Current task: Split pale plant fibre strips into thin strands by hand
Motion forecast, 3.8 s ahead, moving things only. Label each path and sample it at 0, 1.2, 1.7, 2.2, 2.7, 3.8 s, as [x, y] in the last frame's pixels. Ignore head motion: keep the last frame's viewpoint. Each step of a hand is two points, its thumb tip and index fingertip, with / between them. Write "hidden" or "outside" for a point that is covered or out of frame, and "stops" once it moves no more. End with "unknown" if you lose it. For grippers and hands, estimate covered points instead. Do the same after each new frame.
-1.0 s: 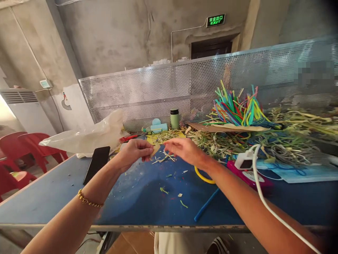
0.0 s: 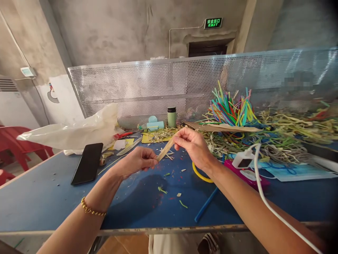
pale tan plant fibre strip: [167, 147] [179, 174] [167, 156] [168, 155] [169, 154] [172, 166]
left hand: [160, 164]/[156, 165] [184, 188]/[178, 190] [173, 162]/[171, 170] [171, 168]/[172, 171] [174, 166]/[174, 169] [172, 168]/[170, 174]
right hand: [173, 137]/[177, 139] [180, 202]/[174, 204] [171, 166]/[170, 171] [170, 165]/[170, 169] [171, 164]/[172, 167] [173, 159]/[174, 163]

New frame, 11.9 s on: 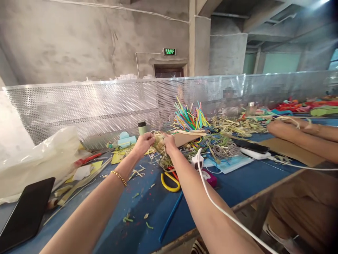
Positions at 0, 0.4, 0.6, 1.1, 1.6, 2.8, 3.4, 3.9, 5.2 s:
pale yellowish plant fibre strip: [157, 136] [145, 113] [129, 103] [135, 136] [147, 162] [121, 154] [129, 142] [140, 126] [151, 127]
scissors with red and yellow handles: [170, 179] [170, 179] [170, 179] [170, 179] [170, 179] [170, 171] [173, 161] [183, 159] [183, 154]
tangled clump of pale green fibres: hidden hidden [166, 148] [166, 155] stops
left hand: [157, 139]/[156, 143] [143, 112]/[143, 118] [129, 101]/[131, 103] [144, 137]/[142, 144] [144, 176]/[139, 177] [129, 157]/[129, 158] [138, 142]/[136, 141] [146, 126]/[143, 125] [157, 133]/[154, 131]

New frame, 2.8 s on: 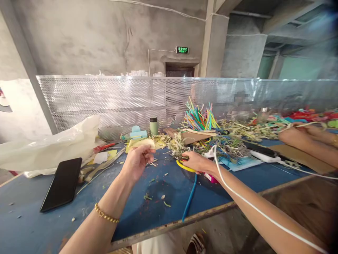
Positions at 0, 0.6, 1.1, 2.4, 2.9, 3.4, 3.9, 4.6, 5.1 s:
pale yellowish plant fibre strip: [145, 143] [151, 133] [161, 120] [169, 123] [177, 135] [165, 125] [172, 123] [173, 128] [166, 133]
scissors with red and yellow handles: [184, 164] [192, 153] [207, 151] [205, 147] [203, 139] [199, 140] [194, 145] [194, 146] [191, 149]
left hand: [151, 147]/[151, 147] [159, 135]/[157, 133] [166, 121]/[164, 120] [174, 129]/[171, 126] [177, 142]/[172, 138] [162, 125]/[160, 127] [169, 123]/[168, 126] [170, 131]/[168, 130] [170, 133]/[167, 134]
right hand: [182, 163]/[182, 160] [188, 148]/[185, 154] [191, 141]/[185, 146] [186, 142]/[186, 143] [186, 136]/[188, 130] [181, 138]/[182, 135] [174, 140]/[174, 144] [175, 139]/[177, 145] [172, 144]/[179, 151]

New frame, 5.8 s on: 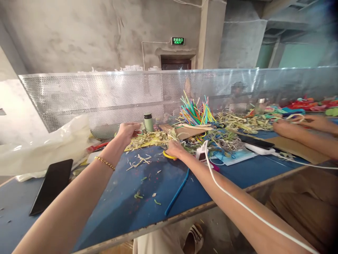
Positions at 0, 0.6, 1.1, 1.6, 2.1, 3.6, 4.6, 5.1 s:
pale yellowish plant fibre strip: [141, 128] [141, 155] [139, 153] [140, 161] [137, 160] [146, 180] [143, 176] [143, 176]
left hand: [143, 126]/[141, 126] [146, 153]/[143, 149] [140, 149]/[139, 155] [143, 156]/[141, 163] [141, 156]/[140, 159] [137, 177]/[143, 181] [138, 180]/[141, 184] [140, 179]/[139, 184]
right hand: [165, 153]/[167, 152] [146, 149]/[146, 149] [140, 153]/[142, 155] [141, 156]/[144, 158] [143, 158]/[143, 163] [148, 180]/[151, 183] [146, 177]/[147, 180] [146, 177]/[148, 179]

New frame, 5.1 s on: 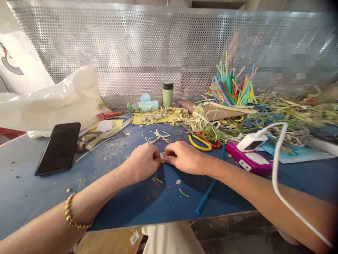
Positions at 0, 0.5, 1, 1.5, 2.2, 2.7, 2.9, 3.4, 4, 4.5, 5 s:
left hand: [159, 160]/[158, 166] [159, 160]/[158, 161] [158, 159]/[159, 166] [158, 157]/[159, 164] [154, 158]/[157, 163] [158, 159]/[156, 164] [158, 161]/[156, 162] [155, 159]/[158, 166] stops

